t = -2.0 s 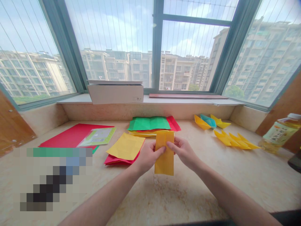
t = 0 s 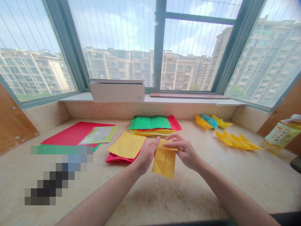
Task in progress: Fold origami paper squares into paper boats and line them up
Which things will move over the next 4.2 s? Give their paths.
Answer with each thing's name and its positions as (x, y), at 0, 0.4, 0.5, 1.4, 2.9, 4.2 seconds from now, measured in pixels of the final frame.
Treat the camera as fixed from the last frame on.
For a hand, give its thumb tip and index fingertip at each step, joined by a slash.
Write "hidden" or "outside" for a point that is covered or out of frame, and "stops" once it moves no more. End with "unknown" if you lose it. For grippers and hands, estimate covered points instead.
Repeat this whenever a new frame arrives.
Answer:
folded yellow origami paper: (165, 159) (165, 155) (165, 155) (166, 156) (169, 149) (166, 145)
left hand: (162, 138)/(169, 148) (165, 140)/(169, 143) (165, 140)/(169, 143) (167, 143)/(167, 145) (171, 151)/(170, 153) (164, 140)/(166, 142)
right hand: (171, 147)/(163, 146) (175, 140)/(166, 136) (174, 138)/(166, 134) (171, 139)/(170, 147) (169, 142)/(170, 139) (172, 138)/(165, 135)

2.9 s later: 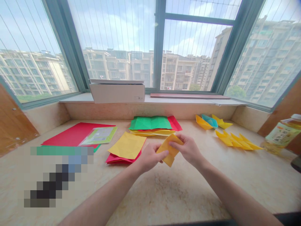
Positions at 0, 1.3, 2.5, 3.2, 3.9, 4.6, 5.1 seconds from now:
folded yellow origami paper: (169, 149) (167, 145) (166, 150) (168, 152) (166, 145) (166, 148) (162, 143)
left hand: (171, 151)/(171, 154) (165, 140)/(166, 142) (167, 143)/(167, 149) (165, 145)/(165, 154) (165, 142)/(167, 152) (165, 142)/(167, 147) (159, 136)/(166, 141)
right hand: (169, 142)/(170, 140) (173, 139)/(166, 136) (168, 146)/(165, 149) (169, 144)/(170, 151) (167, 145)/(164, 143) (168, 146)/(166, 142) (167, 151)/(160, 142)

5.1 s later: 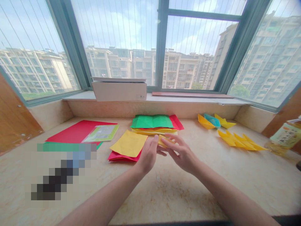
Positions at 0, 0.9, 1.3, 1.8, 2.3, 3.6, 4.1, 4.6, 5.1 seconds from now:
folded yellow origami paper: (164, 142) (168, 140) (167, 138) (169, 139) (169, 141) (167, 136) (167, 147) (168, 152) (169, 150)
left hand: (161, 134)/(168, 140) (166, 138)/(168, 149) (168, 140)/(169, 150) (171, 143)/(172, 154) (165, 138)/(170, 153) (170, 143)/(169, 151) (169, 144)/(167, 149) (172, 149)/(169, 156) (171, 149)/(171, 143)
right hand: (168, 149)/(162, 140) (175, 136)/(173, 147) (173, 139)/(174, 152) (173, 141)/(177, 155) (174, 140)/(177, 156) (172, 143)/(173, 152) (169, 146)/(174, 156) (172, 142)/(171, 156) (170, 141)/(170, 152)

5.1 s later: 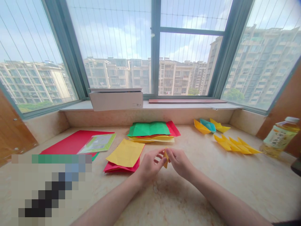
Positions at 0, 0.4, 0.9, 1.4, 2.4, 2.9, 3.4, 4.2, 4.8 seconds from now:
folded yellow origami paper: (166, 158) (163, 152) (158, 151) (160, 152) (157, 152) (158, 150) (159, 153) (159, 157) (161, 157)
left hand: (168, 158)/(168, 151) (167, 157)/(168, 150) (157, 146)/(155, 141) (157, 149)/(160, 152) (152, 143)/(155, 141) (151, 141)/(155, 145) (157, 146)/(156, 148) (156, 146)/(156, 147) (158, 149)/(159, 147)
right hand: (166, 149)/(167, 161) (165, 152)/(164, 158) (167, 153)/(162, 147) (170, 156)/(165, 155) (165, 160)/(159, 155) (164, 160)/(160, 149) (166, 154)/(162, 153) (169, 160)/(161, 148) (168, 152)/(164, 153)

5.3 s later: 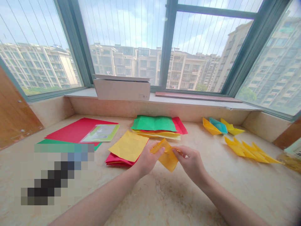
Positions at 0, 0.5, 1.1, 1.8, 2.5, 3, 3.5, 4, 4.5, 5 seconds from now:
folded yellow origami paper: (166, 155) (167, 157) (167, 157) (163, 149) (165, 152) (166, 152) (172, 143) (170, 142) (168, 143) (167, 146)
left hand: (166, 148)/(166, 145) (170, 155)/(170, 152) (170, 153)/(170, 154) (167, 148)/(167, 143) (170, 150)/(170, 151) (171, 151)/(169, 149) (164, 142)/(163, 152) (163, 143)/(162, 149) (171, 153)/(168, 152) (172, 154)/(167, 157)
right hand: (174, 150)/(170, 149) (175, 151)/(170, 151) (174, 150)/(171, 152) (174, 147)/(168, 144) (173, 149)/(170, 153) (174, 148)/(172, 151) (180, 141)/(178, 143) (178, 144)/(175, 146) (176, 146)/(173, 148) (175, 147)/(172, 149)

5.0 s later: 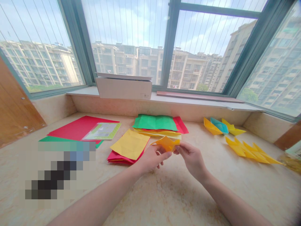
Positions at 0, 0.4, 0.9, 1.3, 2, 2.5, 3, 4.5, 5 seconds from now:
folded yellow origami paper: (168, 144) (169, 142) (170, 143) (169, 143) (168, 145) (168, 145) (168, 145) (170, 139) (173, 137)
left hand: (173, 153)/(168, 156) (171, 149)/(169, 155) (168, 146)/(166, 153) (166, 145)/(165, 150) (167, 150)/(167, 155) (166, 150)/(167, 154) (167, 149)/(167, 153) (163, 141)/(162, 143) (164, 142)/(165, 144)

